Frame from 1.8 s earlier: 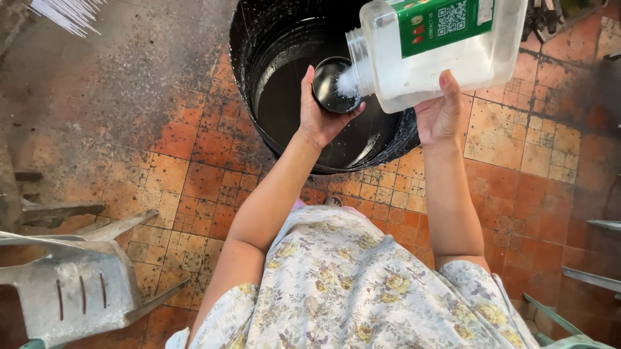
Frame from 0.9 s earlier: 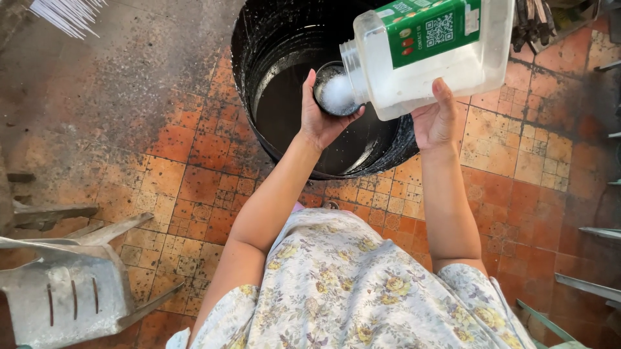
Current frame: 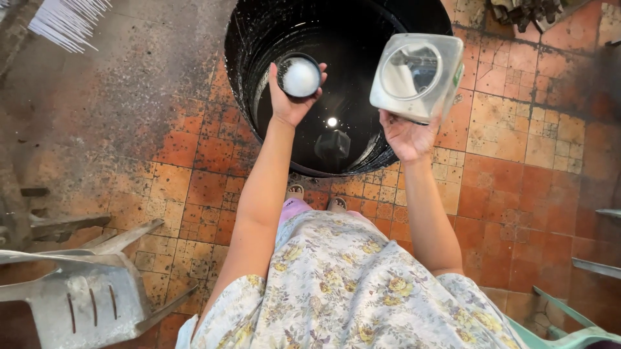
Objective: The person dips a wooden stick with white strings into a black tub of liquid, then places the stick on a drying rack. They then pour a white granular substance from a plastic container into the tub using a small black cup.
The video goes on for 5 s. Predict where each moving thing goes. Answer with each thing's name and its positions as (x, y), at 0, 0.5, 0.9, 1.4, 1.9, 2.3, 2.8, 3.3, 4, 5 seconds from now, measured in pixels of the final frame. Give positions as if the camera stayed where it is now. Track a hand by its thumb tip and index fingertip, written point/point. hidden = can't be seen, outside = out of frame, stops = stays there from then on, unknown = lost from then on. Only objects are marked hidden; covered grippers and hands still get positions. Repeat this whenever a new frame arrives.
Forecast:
clear plastic container with green label: (419, 78) (447, 84) (445, 87) (446, 85) (442, 84) (437, 82) (437, 77) (433, 68) (417, 69) (413, 66)
small black cup-like lid: (299, 77) (294, 72) (282, 88) (322, 39) (315, 53) (300, 72) (317, 84) (340, 97) (330, 92) (329, 92)
left hand: (272, 64)/(313, 63) (267, 59)/(306, 58) (267, 66)/(291, 77) (341, 53)/(319, 18) (326, 73)/(319, 34) (312, 78)/(305, 49) (317, 72)/(320, 64) (323, 79)/(345, 83) (312, 72)/(338, 76) (312, 72)/(335, 77)
right hand: (439, 107)/(404, 91) (463, 117)/(426, 101) (462, 118)/(423, 105) (464, 117)/(428, 102) (462, 112)/(428, 98) (459, 108)/(424, 96) (454, 101)/(428, 94) (439, 92)/(436, 75) (433, 91)/(415, 75) (419, 91)/(411, 82)

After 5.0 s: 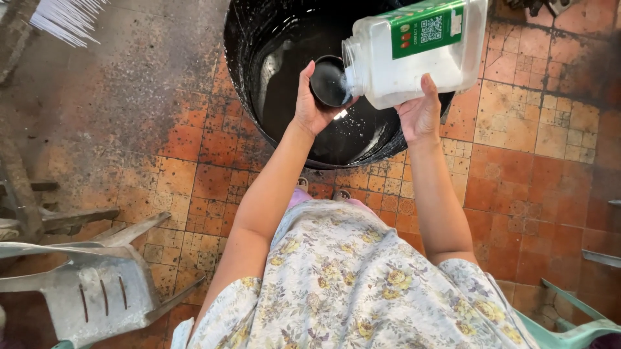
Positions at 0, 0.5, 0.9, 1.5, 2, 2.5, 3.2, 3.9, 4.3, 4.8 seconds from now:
clear plastic container with green label: (417, 52) (428, 54) (436, 64) (417, 62) (395, 64) (391, 75) (308, 321) outside outside outside
small black cup-like lid: (331, 81) (333, 43) (309, 30) (318, 62) (358, 57) (367, 83) outside outside outside outside
left hand: (313, 61)/(337, 66) (336, 48)/(336, 33) (331, 29)/(326, 9) (335, 76)/(316, 33) (385, 58)/(347, 45) (392, 68)/(352, 47) (342, 334)/outside outside outside outside
right hand: (423, 78)/(415, 69) (447, 82)/(416, 65) (456, 95)/(423, 80) (440, 86)/(405, 71) (414, 77)/(381, 88) (408, 79)/(374, 95) (324, 292)/(316, 315) outside outside outside

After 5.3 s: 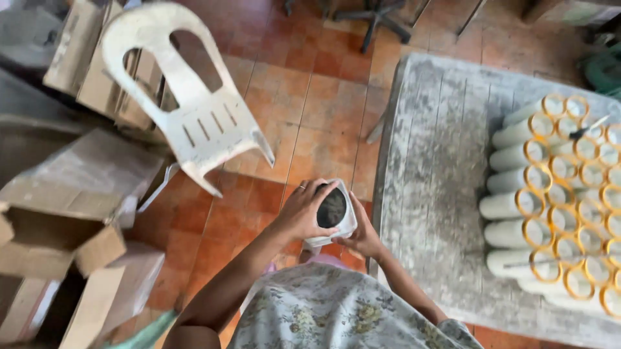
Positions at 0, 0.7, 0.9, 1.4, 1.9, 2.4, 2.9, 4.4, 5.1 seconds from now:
clear plastic container with green label: (333, 213) (300, 2) outside outside outside outside outside outside outside
small black cup-like lid: (330, 207) outside outside outside outside outside outside outside outside
left hand: (335, 230)/(338, 180) (303, 26)/outside outside outside outside outside outside outside outside
right hand: (332, 240)/(350, 192) (351, 56)/(368, 36) (376, 22)/(388, 7) outside outside outside outside outside outside

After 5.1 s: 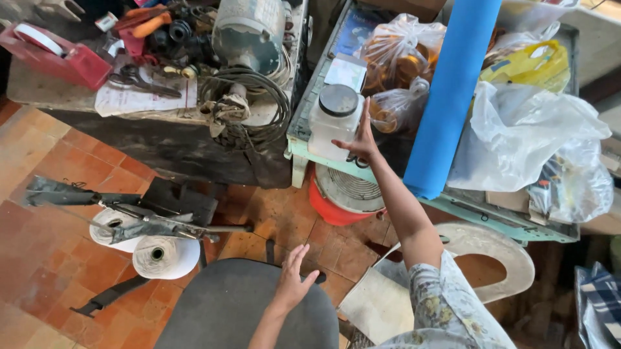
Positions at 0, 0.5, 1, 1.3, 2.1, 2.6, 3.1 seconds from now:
left hand: (317, 271)/(308, 247) (312, 242)/(306, 219) (352, 154)/(331, 117) (366, 144)/(319, 126) outside outside outside
right hand: (335, 142)/(369, 101) (332, 145)/(373, 101) (363, 83)/(371, 74) (358, 84)/(360, 84) (314, 169)/(334, 147) outside outside

